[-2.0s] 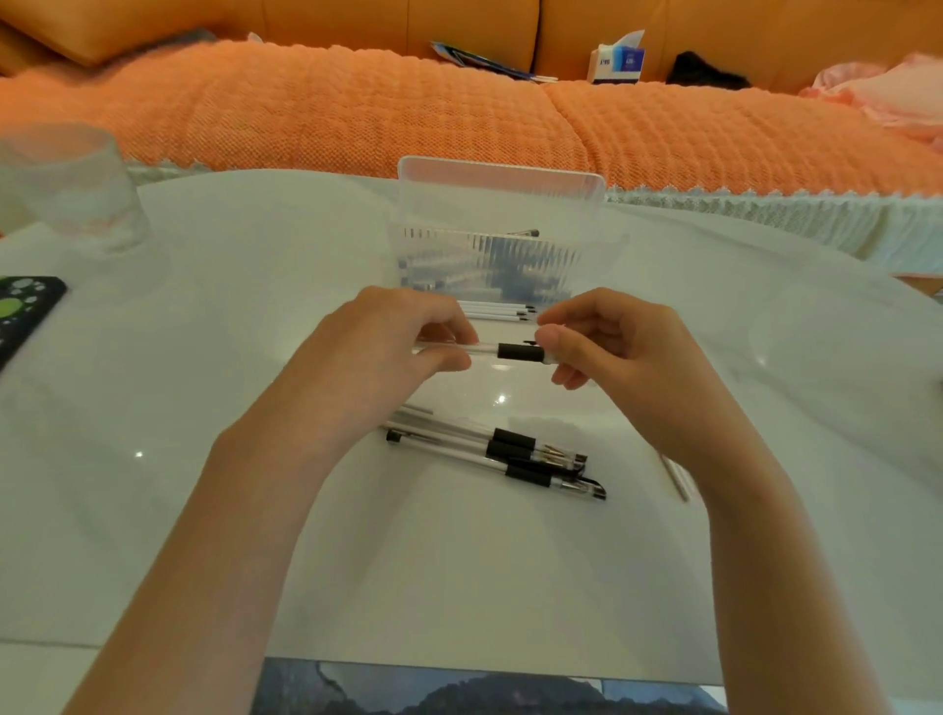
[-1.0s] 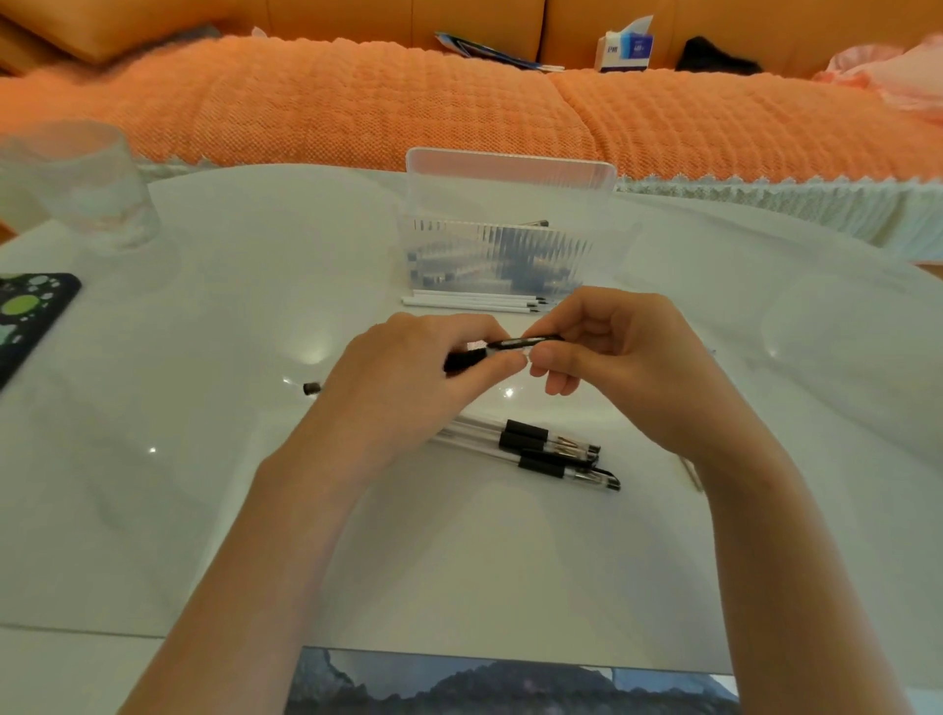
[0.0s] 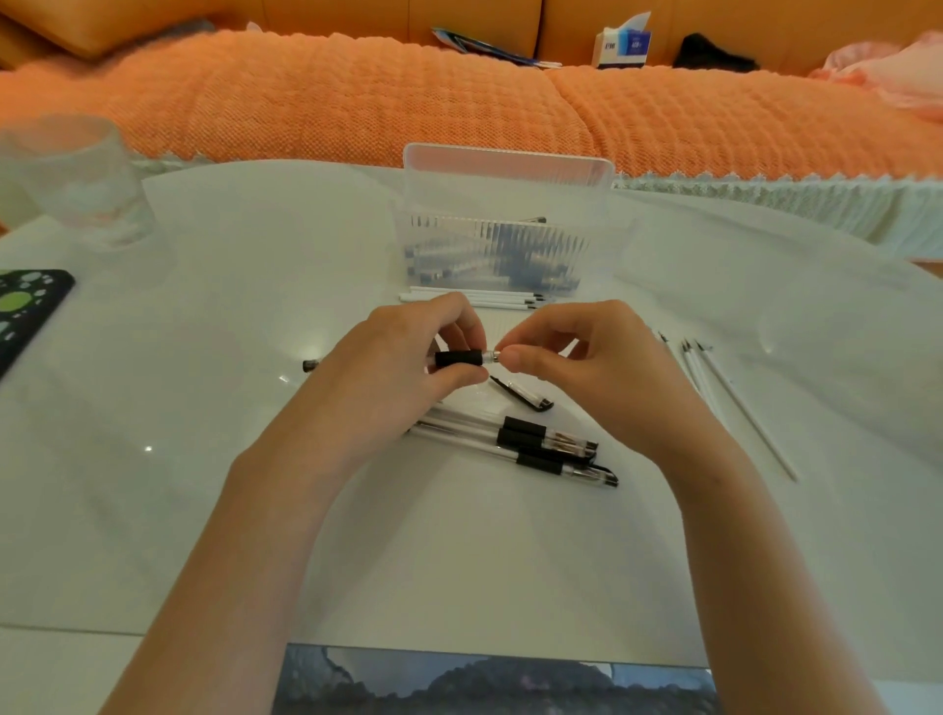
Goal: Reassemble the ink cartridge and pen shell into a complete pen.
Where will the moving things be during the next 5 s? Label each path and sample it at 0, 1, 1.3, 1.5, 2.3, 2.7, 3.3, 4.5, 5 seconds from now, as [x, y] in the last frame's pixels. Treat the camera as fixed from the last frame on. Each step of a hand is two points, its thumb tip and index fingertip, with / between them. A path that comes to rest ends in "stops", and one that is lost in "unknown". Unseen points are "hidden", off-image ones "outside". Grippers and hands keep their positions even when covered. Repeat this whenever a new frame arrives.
clear pen barrel with black grip: [445, 358] [431, 349] [419, 348] [447, 325] [472, 316] [479, 328] [469, 345] [450, 334] [403, 284]
silver pen tip cone: [497, 357] [510, 346] [538, 335] [542, 355] [527, 381] stops
white ink cartridge: hidden hidden [502, 334] [488, 312] [505, 295] [532, 294] [682, 370] hidden hidden
white ink cartridge: [480, 305] [480, 305] [480, 305] [480, 305] [480, 305] [480, 305] [480, 305] [481, 311] [471, 268]
left hand: [495, 370]/[488, 353] [493, 347]/[489, 335] [471, 338]/[472, 329] [462, 330]/[469, 320] [486, 324]/[490, 303] [492, 338]/[495, 322] [483, 352]/[489, 343] [460, 338]/[467, 330] [408, 288]/[412, 279]
right hand: [496, 352]/[492, 356] [500, 349]/[502, 351] [534, 331]/[533, 333] [537, 352]/[539, 355] [509, 295]/[503, 294] [577, 264]/[557, 269] [665, 305]/[656, 307] [533, 317]/[528, 317] [564, 294]/[561, 299]

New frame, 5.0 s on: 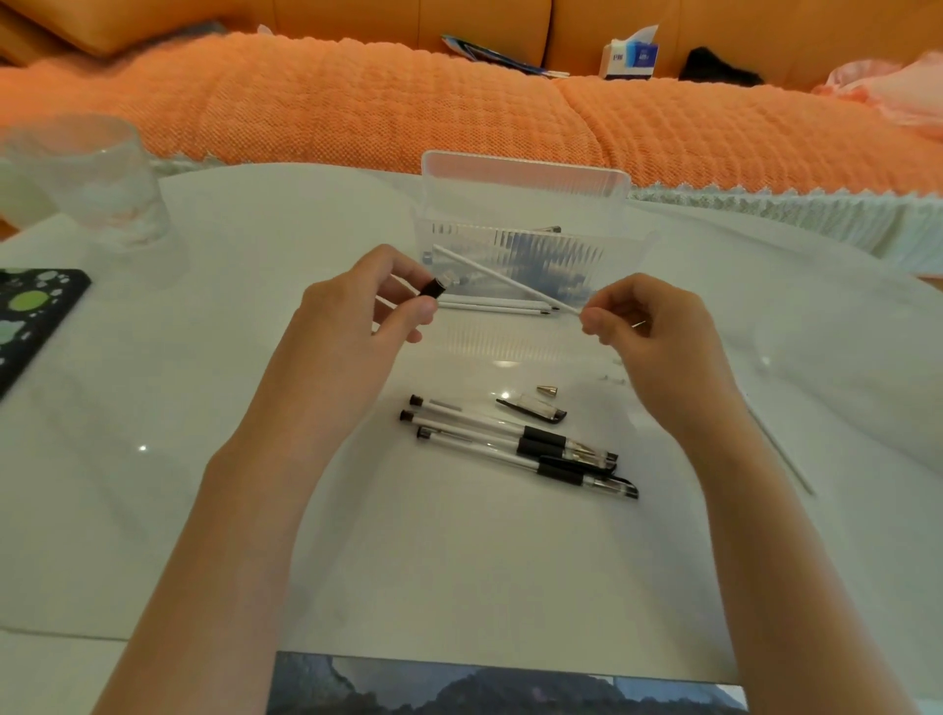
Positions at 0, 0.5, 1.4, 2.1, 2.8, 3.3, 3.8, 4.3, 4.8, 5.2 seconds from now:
clear pen barrel with black grip: [427, 292] [404, 285] [383, 312] [447, 345] [455, 351] [432, 351] stops
silver pen tip cone: [547, 391] [547, 391] [547, 391] [547, 391] [547, 391] [547, 391] [547, 391] [547, 391] [550, 380] [541, 349]
white ink cartridge: [511, 282] [513, 294] [515, 328] [507, 345] [526, 345] [503, 342] stops
left hand: [432, 297]/[436, 288] [411, 292]/[414, 282] [411, 320]/[424, 306] [475, 353]/[482, 343] [526, 340]/[522, 342] [494, 339]/[490, 345] [495, 344]/[491, 346] stops
right hand: [585, 305]/[582, 310] [592, 321]/[590, 324] [599, 337]/[590, 338] [543, 332]/[530, 343] [527, 339]/[521, 343] [589, 373]/[585, 366] [598, 366]/[585, 368] [560, 362]/[552, 365] [550, 367]/[542, 367] [540, 356]/[540, 347]

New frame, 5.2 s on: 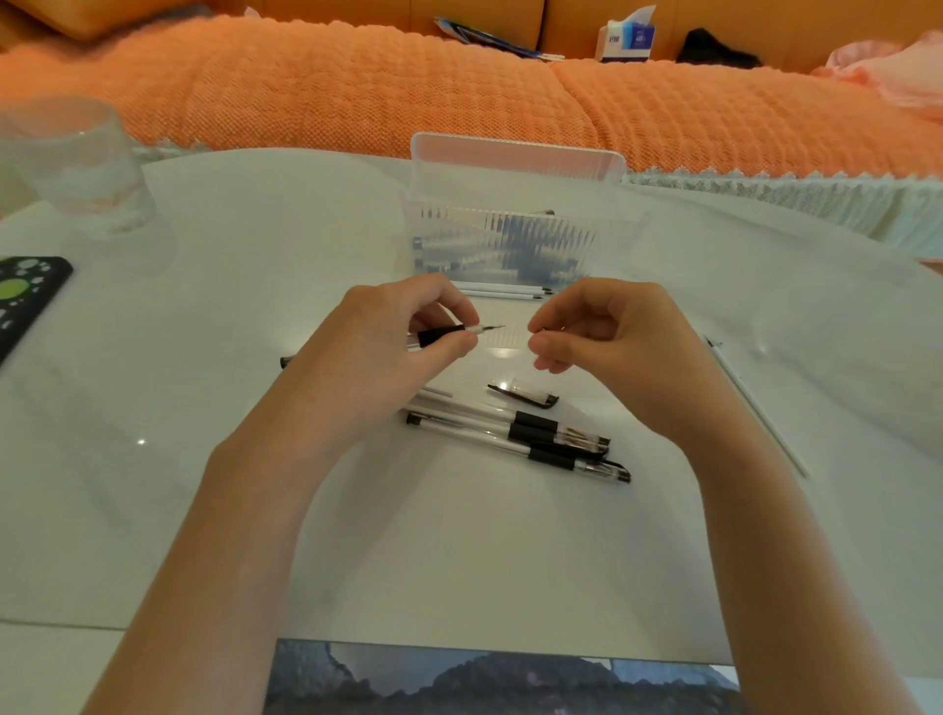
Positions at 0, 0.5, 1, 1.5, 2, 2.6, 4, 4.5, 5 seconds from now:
clear pen barrel with black grip: [423, 338] [427, 338] [434, 340] [445, 338] [451, 330] [442, 318] [476, 335] [467, 313] [512, 180]
clear pen cap with black clip: [525, 394] [525, 394] [525, 394] [525, 394] [525, 394] [516, 392] [517, 335] [540, 312] [574, 179]
silver pen tip cone: [532, 332] [512, 327] [495, 333] [500, 336] [508, 326] [502, 312] hidden hidden hidden
left hand: [486, 333]/[486, 326] [489, 338]/[486, 329] [497, 340]/[495, 331] [501, 353]/[493, 320] [500, 331]/[493, 306] [452, 324]/[469, 314] [466, 331]/[492, 329] [484, 316]/[501, 302] [525, 180]/[531, 156]
right hand: [531, 339]/[531, 331] [519, 334]/[518, 323] [499, 332]/[495, 327] [497, 325]/[497, 340] [506, 321]/[505, 328] [513, 389]/[525, 378] [523, 337]/[519, 326] [560, 345]/[574, 320] [539, 425]/[545, 408]

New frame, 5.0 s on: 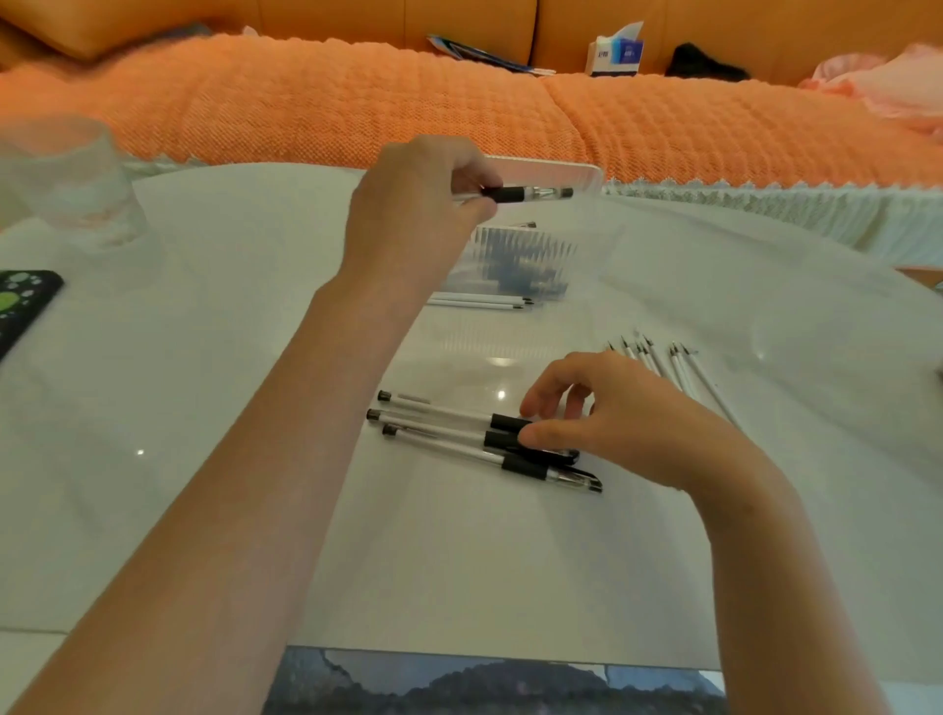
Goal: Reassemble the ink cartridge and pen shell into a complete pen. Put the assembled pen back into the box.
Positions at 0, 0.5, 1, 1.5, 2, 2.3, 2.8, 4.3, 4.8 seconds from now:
clear pen barrel with black grip: [486, 195] [495, 231] stops
clear pen cap with black clip: [545, 193] [530, 221] stops
clear pen barrel with black grip: [483, 419] [487, 416] [491, 346] [482, 355] [449, 358] [449, 357] [427, 357] [469, 356] [453, 350]
clear pen cap with black clip: [561, 448] [558, 427] [541, 359] [541, 354] [517, 352] [515, 351] [515, 373] [498, 398] [498, 398]
silver pen tip cone: hidden hidden hidden hidden hidden hidden [480, 348] [503, 349] [501, 351]
left hand: [497, 194]/[504, 172] [488, 204]/[493, 209] [529, 370]/[535, 338] [518, 358]/[530, 359] [523, 348]/[513, 356] [526, 341]/[506, 355] [496, 375]/[475, 345] [490, 348]/[477, 338] [488, 361]/[479, 344]
right hand: [512, 432]/[519, 416] [519, 413]/[521, 412] [530, 339]/[532, 345] [524, 359]/[523, 363] [522, 341]/[517, 353] [519, 341]/[512, 353] [526, 368]/[526, 364] [498, 357]/[500, 346] [496, 340]/[495, 355]

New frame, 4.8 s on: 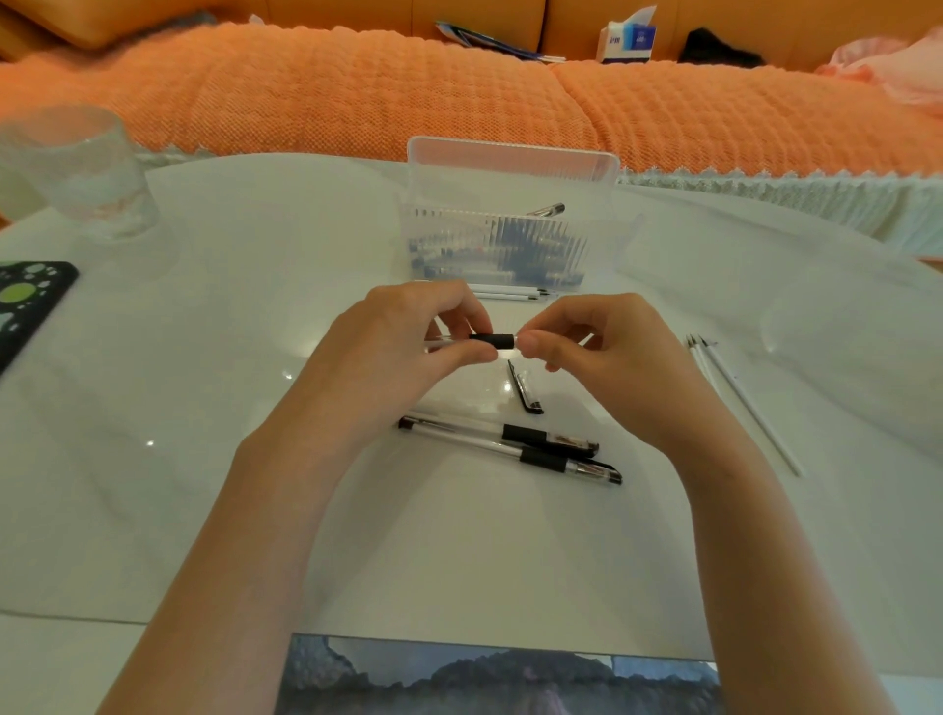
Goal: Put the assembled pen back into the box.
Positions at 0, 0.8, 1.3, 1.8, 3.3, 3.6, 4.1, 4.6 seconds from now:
clear pen barrel with black grip: [471, 341] [477, 332] [465, 316] [477, 313] [469, 331] [465, 331] [452, 324] [439, 313]
silver pen tip cone: [522, 342] [544, 328] [526, 383] [515, 389] stops
white ink cartridge: hidden [525, 328] [507, 301] [518, 298] [689, 389] hidden hidden hidden
white ink cartridge: [491, 296] [491, 296] [491, 296] [491, 296] [491, 296] [491, 296] [491, 296] [474, 317]
left hand: [506, 352]/[497, 335] [481, 332]/[471, 336] [473, 317]/[460, 321] [483, 316]/[472, 319] [476, 337]/[467, 337] [471, 337]/[462, 336] [456, 328]/[447, 329] [443, 317]/[434, 319]
right hand: [514, 331]/[514, 346] [540, 330]/[540, 328] [522, 380]/[517, 369] [528, 322]/[525, 319] [650, 298]/[650, 315] [634, 291]/[636, 292] [537, 299]/[529, 272] [530, 310]/[533, 312]

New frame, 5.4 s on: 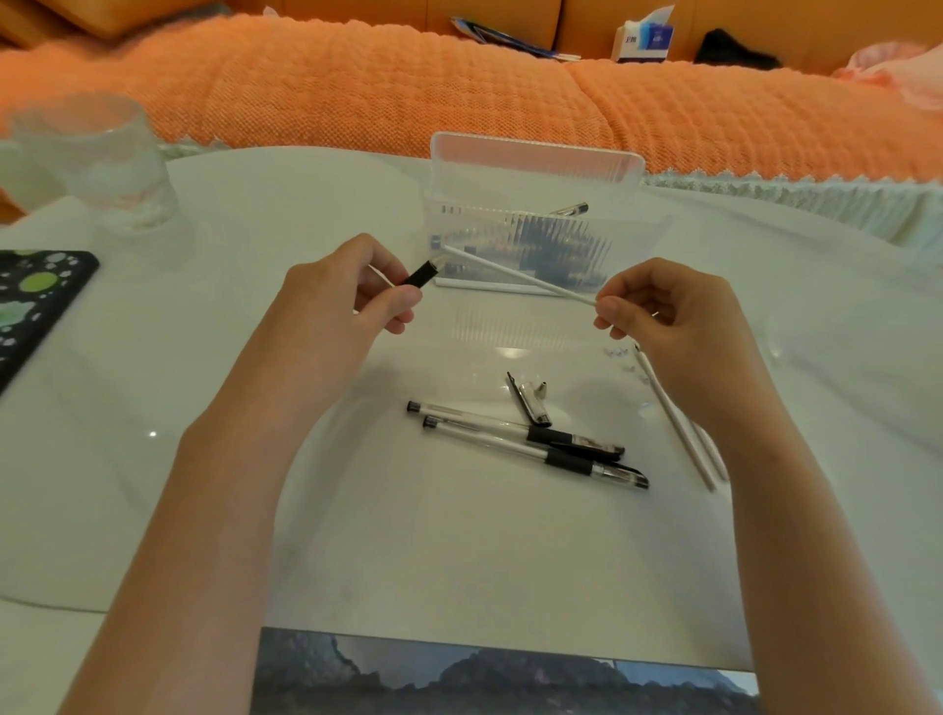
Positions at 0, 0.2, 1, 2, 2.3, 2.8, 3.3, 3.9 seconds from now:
clear pen barrel with black grip: [415, 279] [413, 277] [456, 325] [457, 331] [464, 335] [443, 328] [442, 335] [451, 331]
silver pen tip cone: [541, 391] [541, 391] [541, 391] [541, 391] [541, 391] [541, 391] [541, 391] [541, 361]
white ink cartridge: [523, 276] [525, 278] [518, 326] [520, 324] [532, 327] [511, 319] [506, 328] [512, 322]
left hand: [419, 286]/[413, 286] [416, 285]/[410, 285] [465, 334]/[463, 321] [535, 331]/[522, 319] [539, 324]/[534, 319] [505, 315]/[501, 322] [504, 329]/[504, 328] [500, 330]/[497, 325]
right hand: [601, 299]/[596, 302] [603, 301]/[598, 302] [558, 322]/[546, 314] [533, 319]/[526, 335] [529, 304]/[521, 335] [570, 352]/[567, 349] [586, 361]/[570, 349] [544, 362]/[535, 358]

